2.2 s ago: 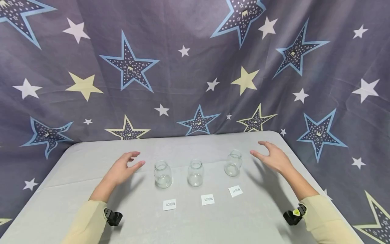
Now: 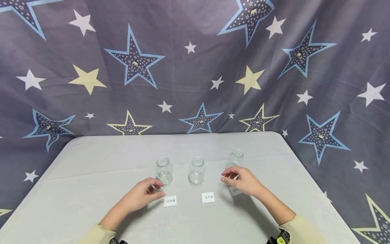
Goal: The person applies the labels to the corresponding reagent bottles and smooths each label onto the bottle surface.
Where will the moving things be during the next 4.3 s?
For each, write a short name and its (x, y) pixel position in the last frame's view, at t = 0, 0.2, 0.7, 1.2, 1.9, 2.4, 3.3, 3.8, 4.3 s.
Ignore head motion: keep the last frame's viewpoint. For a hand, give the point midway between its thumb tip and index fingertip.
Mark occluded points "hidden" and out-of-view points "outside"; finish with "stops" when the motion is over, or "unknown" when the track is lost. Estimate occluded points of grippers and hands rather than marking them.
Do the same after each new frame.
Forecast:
white printed label: (170, 201) (170, 201) (170, 201) (170, 201) (171, 201) (173, 197) stops
left hand: (160, 189) (162, 191) (163, 195) (162, 199) (162, 201) (163, 196) (163, 198) (165, 196) (168, 196)
right hand: (218, 177) (211, 180) (190, 190) (175, 197) (168, 201) (169, 197) stops

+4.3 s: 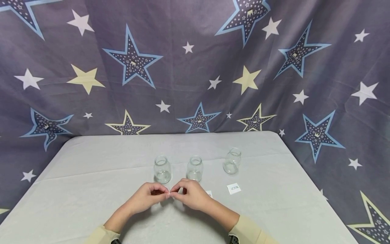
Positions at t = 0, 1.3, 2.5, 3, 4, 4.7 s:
white printed label: (170, 193) (173, 192) (177, 185) (180, 184) stops
blank label backing paper: hidden hidden (170, 190) (170, 191) (171, 192) (169, 198)
left hand: (166, 195) (165, 195) (162, 195) (162, 195) (162, 197) (160, 200)
right hand: (167, 193) (174, 189) (181, 185) (183, 183) stops

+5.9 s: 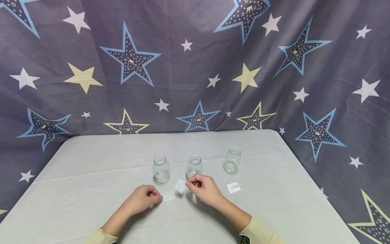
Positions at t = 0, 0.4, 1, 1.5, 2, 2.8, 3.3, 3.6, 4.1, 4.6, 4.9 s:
white printed label: (180, 186) (180, 184) (179, 183) (179, 184) (178, 184) (179, 181) (178, 182) (177, 183) (175, 185) (173, 185) (172, 185)
left hand: (157, 197) (160, 192) (169, 186) (174, 185) (173, 183) (173, 184) (171, 185) (169, 186) (167, 187) stops
right hand: (183, 184) (183, 183) (181, 182) (179, 184) (176, 186) (174, 188) (177, 186) (179, 182) (177, 185) (175, 187) (173, 187)

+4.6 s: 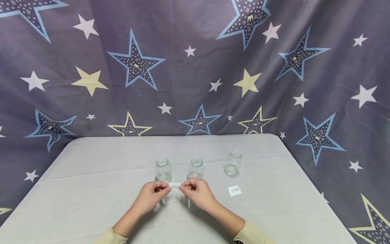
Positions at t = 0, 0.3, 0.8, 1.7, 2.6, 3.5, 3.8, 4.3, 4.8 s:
white printed label: (175, 186) (173, 186) (171, 183) (168, 181) (165, 180) stops
left hand: (167, 188) (166, 187) (164, 186) (160, 184) (156, 181) (156, 179) (155, 179) (153, 172) (155, 171)
right hand: (176, 188) (175, 188) (173, 185) (170, 181) (166, 179) (167, 177) (166, 177) (166, 171) (164, 171)

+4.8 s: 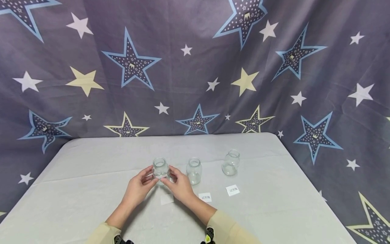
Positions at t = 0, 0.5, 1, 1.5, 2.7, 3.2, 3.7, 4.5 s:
left hand: (152, 172) (152, 172) (152, 172) (152, 171) (150, 176) (156, 183) (164, 186) (177, 187)
right hand: (162, 171) (164, 171) (163, 170) (164, 169) (166, 173) (166, 181) (171, 186) (187, 187)

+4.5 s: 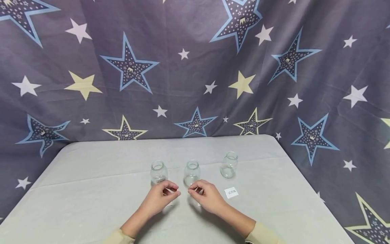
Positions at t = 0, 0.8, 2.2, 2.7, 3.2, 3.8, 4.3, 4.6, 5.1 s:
left hand: (175, 190) (186, 192) (195, 202) (194, 203) (194, 204) (193, 203) (193, 201) stops
right hand: (186, 190) (197, 192) (200, 199) (201, 198) (202, 195) (202, 192) (199, 197) stops

